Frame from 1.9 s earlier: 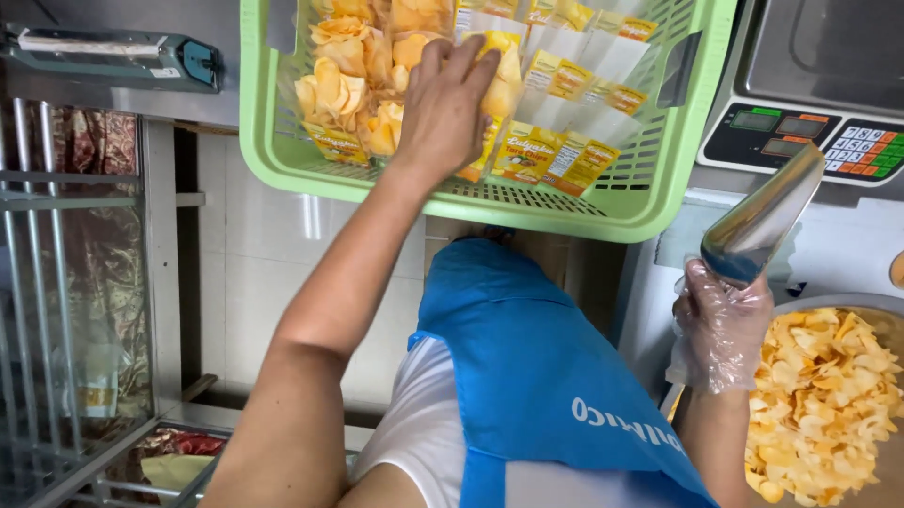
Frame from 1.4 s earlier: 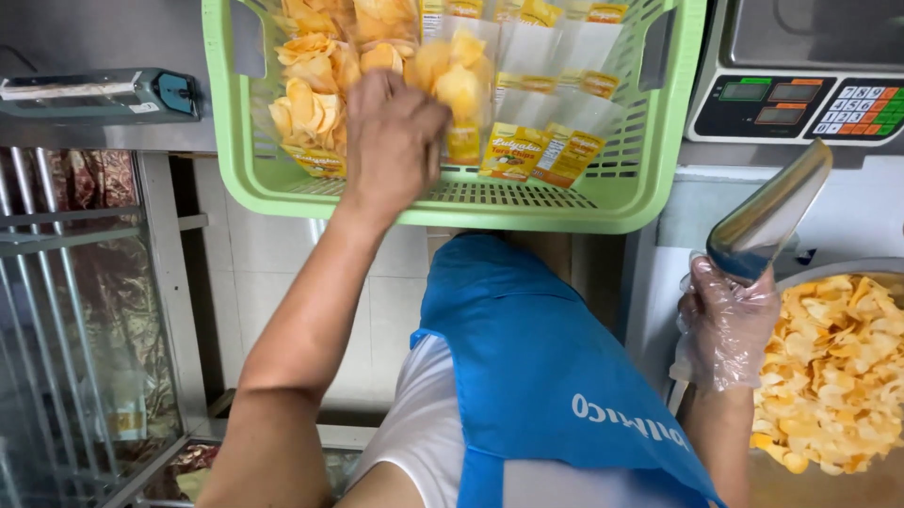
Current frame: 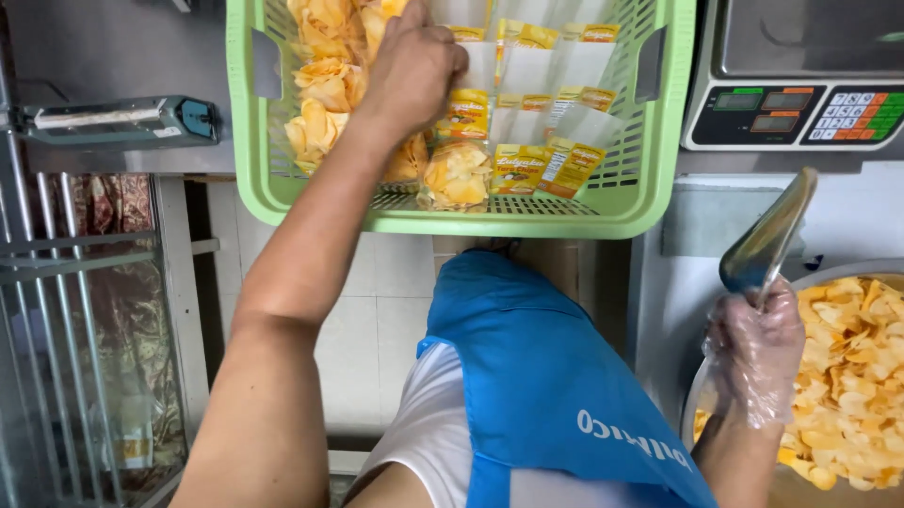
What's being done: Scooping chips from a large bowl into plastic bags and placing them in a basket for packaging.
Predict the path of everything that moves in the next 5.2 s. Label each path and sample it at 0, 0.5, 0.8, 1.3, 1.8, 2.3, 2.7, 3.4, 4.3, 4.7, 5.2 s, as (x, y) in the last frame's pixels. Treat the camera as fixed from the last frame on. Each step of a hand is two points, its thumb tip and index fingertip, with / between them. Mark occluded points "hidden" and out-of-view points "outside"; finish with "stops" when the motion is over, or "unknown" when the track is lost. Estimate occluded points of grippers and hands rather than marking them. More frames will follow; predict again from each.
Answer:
metal scoop: (767, 237) outside outside outside outside outside (892, 498) (764, 416) outside (851, 495) (881, 447)
clear chip bag with yellow label: (463, 87) (647, 240) (761, 335) outside outside (877, 507) outside outside outside outside outside
right hand: (734, 278)/(749, 277) outside outside outside outside outside outside (769, 437)/(758, 421) outside outside (876, 452)/(878, 448)

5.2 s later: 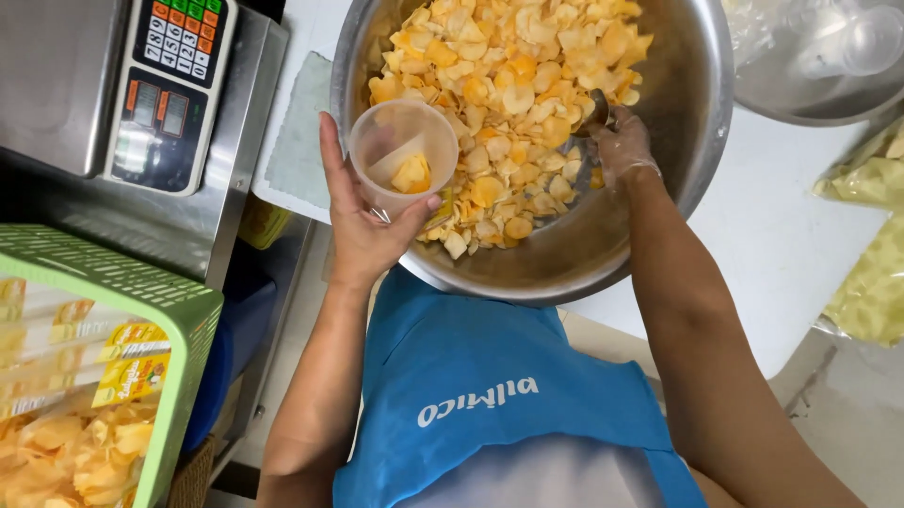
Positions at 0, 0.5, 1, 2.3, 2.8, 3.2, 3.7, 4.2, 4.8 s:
metal scoop: (589, 113) (597, 123) (529, 204) (614, 135) (562, 185) (533, 210) (611, 174) (594, 153) (601, 187)
clear plastic funnel cup: (403, 152) (387, 163) (389, 172) (418, 161) (363, 162) (396, 164) (498, 187) (507, 164) (441, 145)
clear chip bag with yellow label: (405, 183) (402, 198) (392, 211) (406, 189) (360, 194) (390, 199) (470, 205) (483, 180) (430, 172)
left hand: (439, 199)/(321, 118) (430, 208)/(311, 134) (421, 221)/(308, 149) (438, 195)/(317, 131) (398, 202)/(269, 149) (420, 207)/(310, 145) (505, 210)/(435, 144) (520, 194)/(450, 105) (462, 192)/(355, 102)
right hand: (590, 122)/(592, 114) (630, 175)/(619, 108) (556, 212)/(549, 186) (652, 146)/(662, 127) (583, 174)/(582, 174) (559, 214)/(540, 193) (697, 158)/(665, 105) (694, 127)/(708, 115) (646, 201)/(651, 156)

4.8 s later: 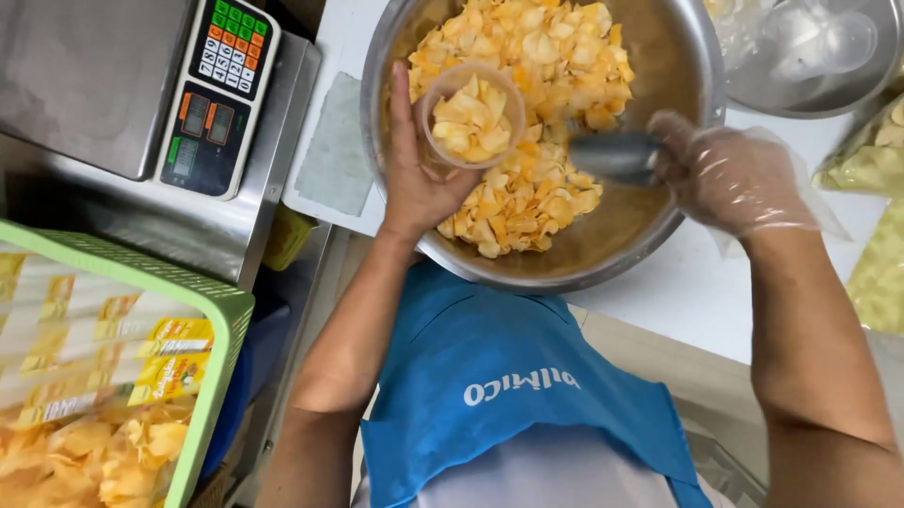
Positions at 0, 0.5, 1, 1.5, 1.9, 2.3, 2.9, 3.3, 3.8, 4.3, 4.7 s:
metal scoop: (616, 157) (464, 71) (370, 84) (389, 81) (364, 92) (381, 79) (775, 126) (730, 251) (651, 158) (563, 213) (593, 201)
clear plastic funnel cup: (472, 117) (446, 161) (347, 171) (341, 157) (328, 162) (319, 146) (689, 96) (691, 258) (678, 256) stops
clear chip bag with yellow label: (463, 138) (439, 172) (350, 190) (348, 177) (357, 178) (333, 171) (341, 162) (331, 165) (378, 177) (373, 200) (404, 193)
left hand: (491, 160)/(400, 73) (467, 196)/(393, 101) (390, 214)/(287, 146) (387, 208)/(296, 140) (389, 220)/(322, 115) (373, 211)/(289, 119) (377, 194)/(284, 144) (365, 185)/(276, 152) (396, 204)/(305, 152) (397, 227)/(308, 179) (422, 225)/(348, 164)
right hand: (659, 162)/(659, 125) (484, 139)/(482, 127) (428, 130)/(427, 128) (424, 131)/(418, 133) (397, 146)/(408, 147) (402, 153)/(404, 139) (739, 160)/(751, 140) (692, 274)/(691, 276) (681, 173)/(690, 161) (573, 220)/(581, 222) (626, 201)/(621, 201)

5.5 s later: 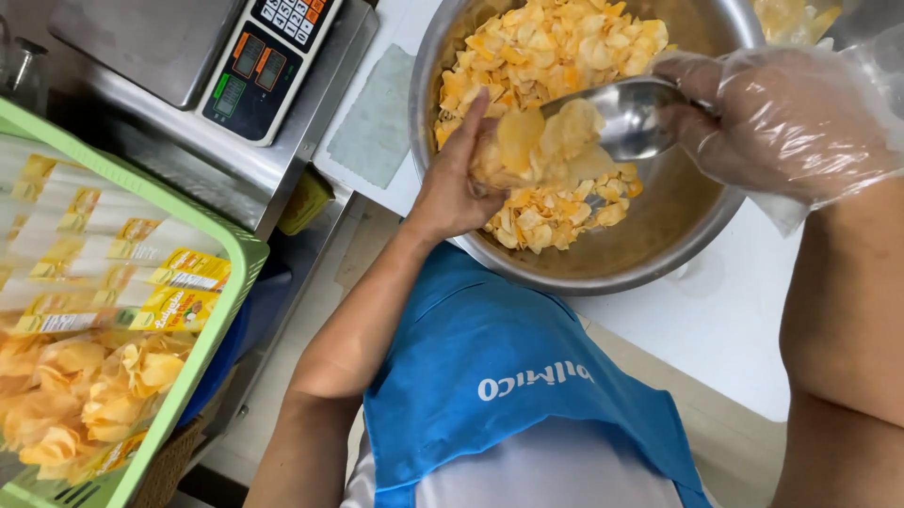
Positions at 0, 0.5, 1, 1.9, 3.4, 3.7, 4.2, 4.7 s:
metal scoop: (614, 120) (654, 110) (666, 121) (638, 90) (475, 87) (476, 79) (445, 88) (487, 143)
clear chip bag with yellow label: (530, 148) (531, 150) (521, 126) (516, 92) (581, 125) (567, 158) (549, 108) (460, 9)
left hand: (505, 194)/(476, 94) (493, 176)/(475, 87) (504, 169)/(478, 70) (509, 143)/(456, 24) (588, 201)/outside (541, 239)/(553, 25) (543, 171)/outside (469, 88)/outside
right hand: (685, 106)/(663, 70) (710, 120)/(688, 97) (706, 141)/(693, 127) (648, 136)/(651, 140) (573, 165)/(571, 157) (558, 177)/(555, 163) (514, 158)/(531, 113) (496, 144)/(491, 141)

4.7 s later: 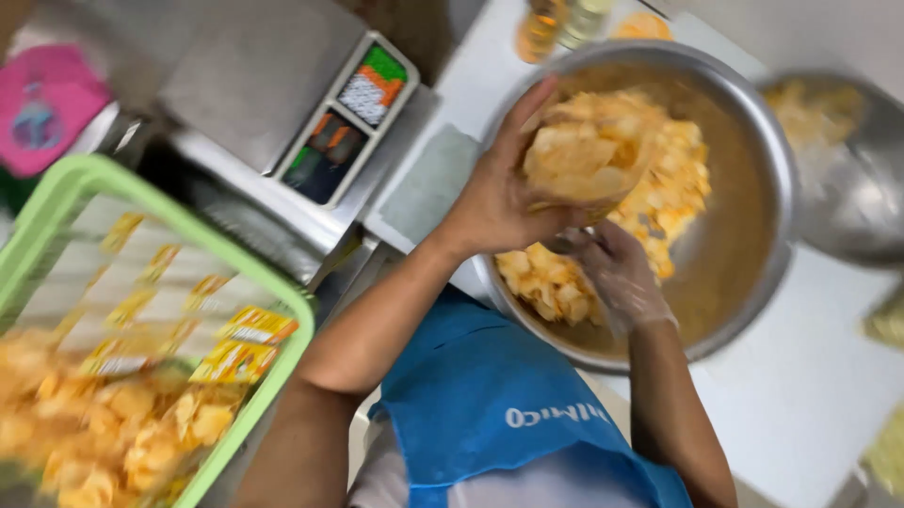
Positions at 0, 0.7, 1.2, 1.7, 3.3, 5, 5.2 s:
metal scoop: (562, 237) (614, 222) (605, 220) (607, 219) (532, 260) hidden (853, 415)
clear chip bag with yellow label: (583, 152) (228, 27) (241, 57) hidden (54, 424) hidden hidden
left hand: (580, 212)/(544, 84) (274, 52)/outside (254, 47)/(193, 28) unknown
right hand: (572, 240)/(565, 234) (617, 248)/(613, 265) (610, 251)/(610, 261) (611, 249)/(614, 264) (555, 292)/(557, 289) (818, 376)/(818, 394) (792, 397)/(798, 424)

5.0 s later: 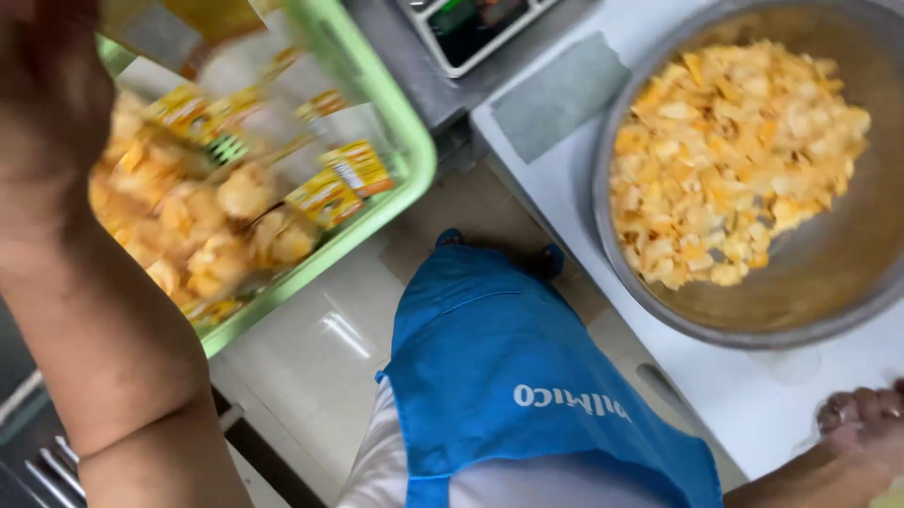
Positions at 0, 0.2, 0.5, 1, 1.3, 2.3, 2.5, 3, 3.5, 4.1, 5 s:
metal scoop: hidden outside (868, 358) outside outside (903, 191) (828, 209) (754, 218) (730, 238) (894, 200) (851, 185)
clear plastic funnel cup: (788, 360) (793, 354) (803, 344) outside outside (813, 177) (736, 114) (729, 87) (758, 98) (777, 128) (820, 116)
clear chip bag with yellow label: hidden (378, 8) (726, 135) (902, 211) outside (812, 212) (763, 166) (740, 129) (758, 128) (746, 133) (786, 124)
right hand: outside/(897, 400) (849, 402)/(851, 427) (815, 351)/(815, 360) outside outside outside/(876, 215) (857, 225)/(849, 235) (799, 226)/(789, 224) (754, 247)/(734, 231) outside (897, 210)/(901, 203)

